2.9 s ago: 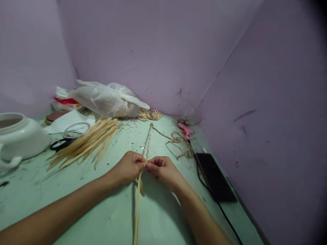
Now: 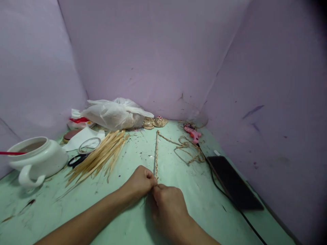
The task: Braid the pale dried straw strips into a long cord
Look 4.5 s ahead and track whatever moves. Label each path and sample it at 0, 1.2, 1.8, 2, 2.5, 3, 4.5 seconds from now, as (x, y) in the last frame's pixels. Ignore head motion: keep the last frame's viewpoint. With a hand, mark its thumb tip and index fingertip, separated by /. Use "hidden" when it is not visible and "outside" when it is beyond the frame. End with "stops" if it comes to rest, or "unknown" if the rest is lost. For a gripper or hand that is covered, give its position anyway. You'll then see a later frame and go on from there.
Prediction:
left hand: (154, 184)/(153, 188) (150, 179)/(148, 188) (145, 186)/(146, 190) (144, 192)/(143, 192) (143, 196)/(142, 198) (141, 199)/(140, 197) (157, 182)/(152, 191)
right hand: (155, 204)/(152, 199) (155, 178)/(156, 185) stops

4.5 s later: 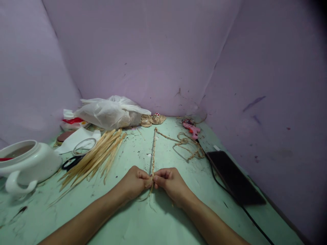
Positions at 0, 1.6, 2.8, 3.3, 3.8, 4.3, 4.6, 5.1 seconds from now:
left hand: (154, 182)/(150, 192) (154, 197)/(152, 202) (143, 177)/(146, 167) (151, 181)/(149, 184) (147, 183)/(150, 186) (150, 184)/(148, 187) (140, 170)/(142, 164) (148, 180)/(147, 185)

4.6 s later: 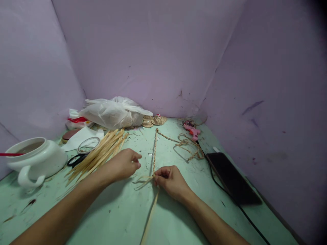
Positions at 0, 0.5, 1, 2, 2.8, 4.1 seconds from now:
left hand: (142, 168)/(144, 163) (150, 178)/(149, 182) (154, 181)/(153, 182) (150, 181)/(148, 187) (119, 153)/(118, 154) (137, 168)/(139, 171)
right hand: (156, 179)/(154, 181) (157, 179)/(156, 182) (159, 195)/(156, 190) (154, 177)/(158, 184) (151, 177)/(158, 187) (153, 177)/(158, 187)

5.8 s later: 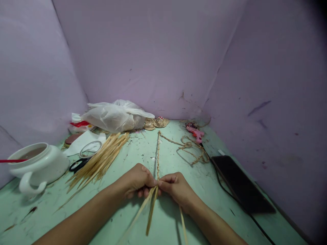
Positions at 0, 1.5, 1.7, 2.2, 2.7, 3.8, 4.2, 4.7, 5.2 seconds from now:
pale dried straw strip: (137, 216) (199, 230) (200, 229) (183, 227) hidden (198, 229) (194, 234) (184, 227) hidden
left hand: (158, 185)/(157, 190) (159, 186)/(156, 190) (158, 185)/(154, 187) (155, 189)/(156, 191) (158, 191)/(160, 192) (157, 194)/(161, 198) (156, 194)/(155, 200) (157, 180)/(156, 185) (156, 193)/(156, 197)
right hand: (156, 183)/(158, 194) (157, 183)/(162, 192) (158, 182)/(161, 191) (163, 187)/(163, 196) (160, 209)/(156, 208) (158, 188)/(162, 196) (157, 187)/(157, 191) (157, 184)/(158, 189) (161, 190)/(159, 196)

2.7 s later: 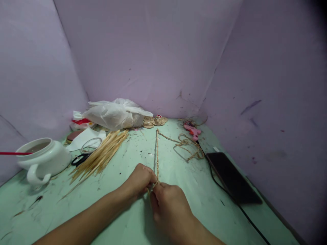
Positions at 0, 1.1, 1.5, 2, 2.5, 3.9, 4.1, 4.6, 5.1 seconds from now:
pale dried straw strip: hidden (188, 215) (184, 219) (175, 213) hidden (212, 218) (203, 226) (177, 226) (150, 225)
left hand: (154, 183)/(155, 184) (152, 185)/(156, 189) (152, 185)/(151, 191) (152, 173)/(152, 178) (152, 185)/(151, 188) (154, 185)/(150, 187) (156, 186)/(156, 188) (156, 184)/(151, 189) (150, 188)/(148, 195)
right hand: (155, 199)/(152, 198) (153, 180)/(157, 187) (152, 179)/(153, 183) (152, 176)/(153, 181) (157, 182)/(154, 188) (163, 195)/(160, 196) (158, 205)/(154, 199) (156, 176)/(159, 184) (155, 184)/(156, 186)

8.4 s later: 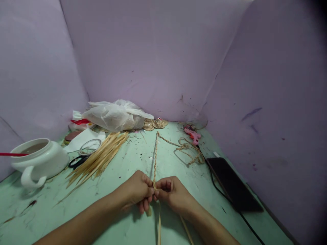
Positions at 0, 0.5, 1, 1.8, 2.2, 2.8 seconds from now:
pale dried straw strip: (185, 228) hidden hidden (149, 224) (143, 224) (145, 218)
left hand: (152, 195)/(154, 200) (150, 198)/(152, 200) (152, 198)/(152, 202) (151, 194)/(151, 197) (148, 196)/(149, 203) (117, 152)/(119, 153)
right hand: (151, 194)/(153, 201) (161, 196)/(159, 202) (159, 207)/(159, 215) (151, 190)/(153, 195) (147, 192)/(150, 202) (148, 193)/(152, 201)

